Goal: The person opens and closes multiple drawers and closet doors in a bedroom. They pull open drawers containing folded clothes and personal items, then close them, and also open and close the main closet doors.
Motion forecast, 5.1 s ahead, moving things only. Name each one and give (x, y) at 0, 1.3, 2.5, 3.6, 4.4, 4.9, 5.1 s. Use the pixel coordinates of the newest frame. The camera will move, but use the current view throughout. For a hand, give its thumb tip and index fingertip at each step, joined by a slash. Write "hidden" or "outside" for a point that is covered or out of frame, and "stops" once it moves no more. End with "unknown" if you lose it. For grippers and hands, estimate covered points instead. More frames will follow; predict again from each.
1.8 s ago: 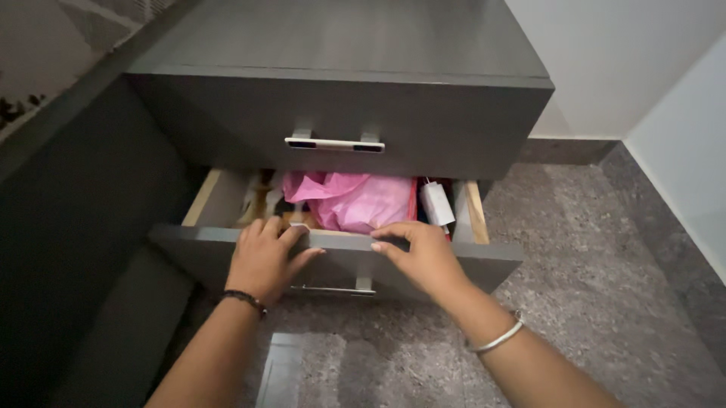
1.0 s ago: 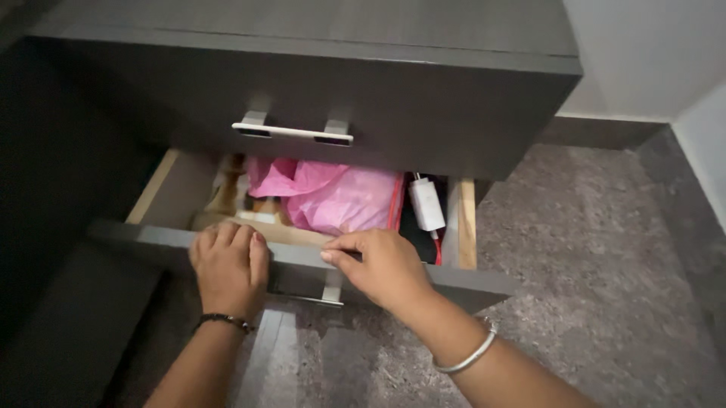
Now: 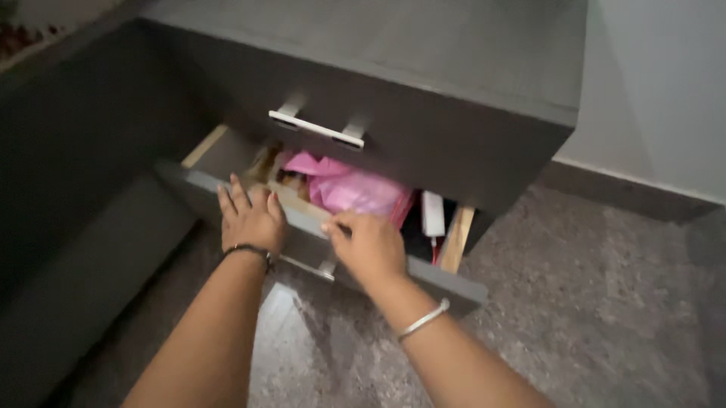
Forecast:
grey drawer with pink bag and chess box: (323, 221) (307, 178) (257, 165) (283, 310) stops
grey drawer with neck brace and purple tinsel: (340, 119) (340, 119) (340, 119) (340, 119) (340, 119) (341, 72) (344, 79)
left hand: (275, 197)/(266, 186) (276, 183)/(270, 182) (234, 180)/(230, 177) (300, 166)/(282, 122) (348, 179)/(317, 114) (344, 209)/(354, 198) (349, 212)/(358, 197)
right hand: (323, 226)/(330, 220) (323, 198)/(324, 193) (285, 193)/(287, 188) (329, 182)/(333, 140) (377, 164)/(377, 112) (391, 145)/(378, 117) (396, 158)/(381, 130)

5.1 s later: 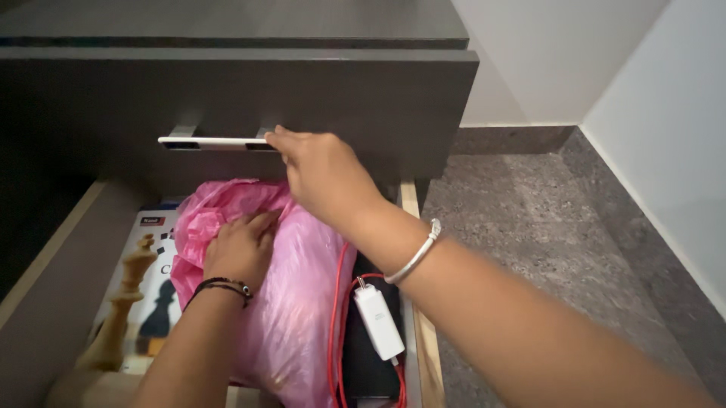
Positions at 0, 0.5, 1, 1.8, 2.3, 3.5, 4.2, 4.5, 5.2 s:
grey drawer with neck brace and purple tinsel: (227, 119) (249, 126) (253, 134) (208, 175) outside (45, 296) (161, 257) (244, 251) (244, 251)
left hand: (272, 228)/(276, 213) (264, 204)/(223, 161) (261, 179)/(250, 179) (218, 240)/(202, 243) outside outside (108, 246)/(86, 252) (219, 211)/(197, 212) (546, 137)/(524, 116)
right hand: (290, 154)/(269, 136) (306, 176)/(286, 157) (297, 197)/(284, 190) (234, 190)/(220, 177) (47, 314)/(13, 306) (107, 318)/(65, 301) (179, 255)/(165, 235) (298, 219)/(274, 169) (702, 180)/(662, 122)

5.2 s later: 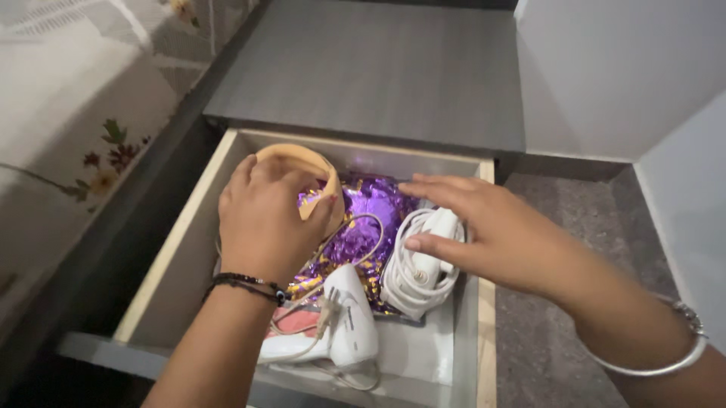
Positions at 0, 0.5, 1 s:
left hand: (328, 201)/(312, 182) (388, 151)/(368, 142) (422, 40)/(397, 34)
right hand: (415, 247)/(405, 189) (460, 174)/(441, 135) (485, 58)/(456, 37)

